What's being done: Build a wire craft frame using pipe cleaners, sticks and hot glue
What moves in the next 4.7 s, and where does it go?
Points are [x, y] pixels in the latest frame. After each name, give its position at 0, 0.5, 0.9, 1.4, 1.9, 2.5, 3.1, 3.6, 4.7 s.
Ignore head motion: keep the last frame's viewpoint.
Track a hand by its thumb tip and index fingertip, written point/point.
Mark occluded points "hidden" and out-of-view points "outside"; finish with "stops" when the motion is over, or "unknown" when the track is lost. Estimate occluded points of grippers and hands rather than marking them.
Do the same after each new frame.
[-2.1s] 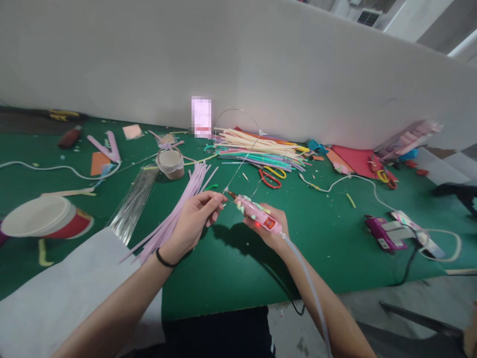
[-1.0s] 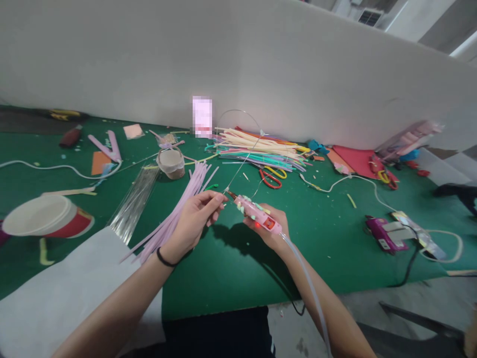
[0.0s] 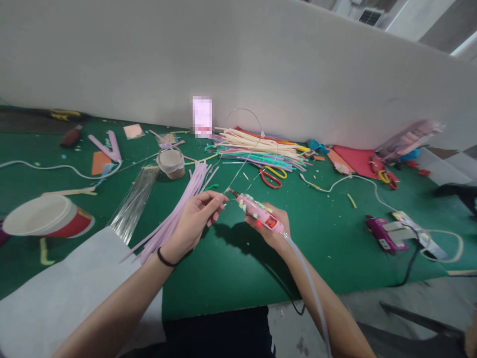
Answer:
pink hot glue gun: [262, 213] [260, 214] [259, 215] [261, 214] [263, 214] [262, 214] [261, 214] [260, 214] [287, 206]
looped wire frame with stick: [244, 161] [244, 161] [244, 162] [244, 162] [245, 162] [245, 162] [244, 162] [244, 162] [229, 158]
left hand: [225, 197]/[226, 202] [225, 197]/[225, 202] [225, 196]/[225, 203] [226, 197]/[226, 203] [226, 197]/[227, 202] [226, 198]/[226, 203] [225, 197]/[226, 203] [225, 197]/[226, 203] [218, 191]/[220, 199]
right hand: [246, 219]/[250, 217] [245, 220]/[249, 217] [245, 221]/[249, 218] [245, 220]/[250, 218] [247, 219]/[251, 217] [247, 219]/[251, 217] [246, 220]/[250, 217] [246, 221]/[249, 218] [267, 211]/[263, 211]

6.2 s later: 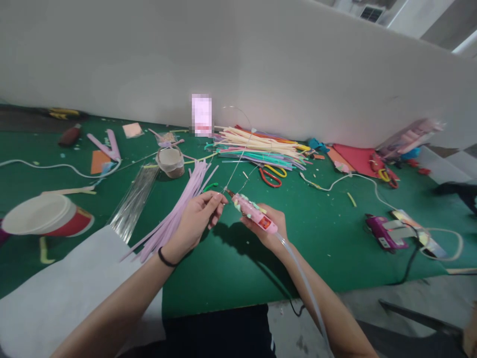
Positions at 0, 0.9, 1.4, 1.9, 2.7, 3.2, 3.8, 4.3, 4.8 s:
pink hot glue gun: [256, 214] [257, 213] [256, 213] [258, 212] [266, 211] [326, 195] [297, 190] [286, 205] [295, 210]
looped wire frame with stick: [238, 160] [239, 161] [238, 161] [237, 161] [237, 161] [235, 163] [238, 165] [244, 169] [263, 186]
left hand: [225, 195]/[225, 204] [226, 195]/[226, 205] [225, 195]/[226, 204] [225, 195]/[225, 205] [225, 196]/[226, 205] [219, 193]/[220, 197] [221, 196]/[223, 200] [225, 200]/[226, 206] [236, 213]/[236, 221]
right hand: [242, 221]/[247, 217] [243, 220]/[247, 216] [242, 221]/[246, 215] [245, 219]/[248, 214] [250, 214]/[254, 212] [310, 190]/[302, 202] [288, 192]/[297, 194] [288, 216]/[290, 205] [257, 203]/[250, 197]

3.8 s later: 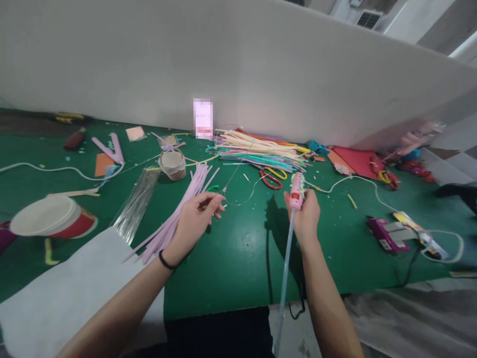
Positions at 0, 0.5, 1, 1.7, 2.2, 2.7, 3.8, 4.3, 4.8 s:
pink hot glue gun: [297, 192] [286, 207] [295, 211] stops
looped wire frame with stick: [238, 167] [244, 171] [263, 188] [271, 199] stops
left hand: [222, 198]/[224, 201] [226, 202]/[227, 207] [237, 214]/[237, 223] [244, 218]/[240, 224] stops
right hand: [288, 193]/[297, 195] [288, 217]/[290, 206] [257, 204]/[251, 198] [264, 205]/[262, 207] stops

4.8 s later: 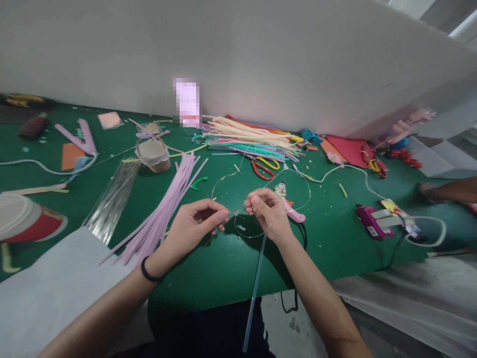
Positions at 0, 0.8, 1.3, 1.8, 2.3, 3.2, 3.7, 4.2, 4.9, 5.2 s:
looped wire frame with stick: [259, 192] [258, 192] [252, 173] [221, 154] [225, 150] [225, 149] [233, 152] [238, 155] [231, 153] [227, 150]
left hand: [231, 213]/[228, 217] [230, 213]/[229, 213] [223, 207]/[225, 211] [198, 191]/[207, 197] [199, 193]/[209, 197] [202, 195]/[209, 197] [207, 197]/[213, 201] [211, 200]/[216, 204] [208, 198]/[213, 199] [207, 199]/[211, 195]
right hand: [251, 198]/[251, 199] [252, 199]/[251, 199] [255, 192]/[245, 186] [249, 194]/[241, 192] [246, 198]/[238, 195] [244, 200]/[236, 198] [252, 197]/[246, 187] [252, 198]/[251, 198] [268, 193]/[269, 194] [221, 203]/[218, 185]

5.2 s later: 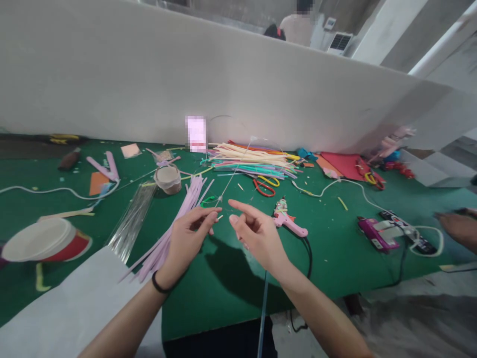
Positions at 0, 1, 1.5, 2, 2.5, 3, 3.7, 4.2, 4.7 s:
looped wire frame with stick: [233, 173] [243, 176] [244, 176] [244, 176] [242, 175] [238, 174] [245, 177] [248, 179] [263, 193]
left hand: [218, 216]/[221, 212] [223, 218]/[224, 222] [223, 218]/[224, 222] [223, 219]/[225, 223] [221, 218]/[224, 221] [222, 217]/[225, 220] [221, 222]/[227, 222] [222, 223]/[227, 222] [219, 221]/[225, 217]
right hand: [231, 218]/[227, 203] [228, 202]/[224, 205] [229, 202]/[224, 205] [229, 203]/[223, 205] [225, 209]/[219, 197] [226, 211]/[225, 203] [226, 205]/[227, 208] [227, 207]/[229, 212] [229, 220]/[227, 207]

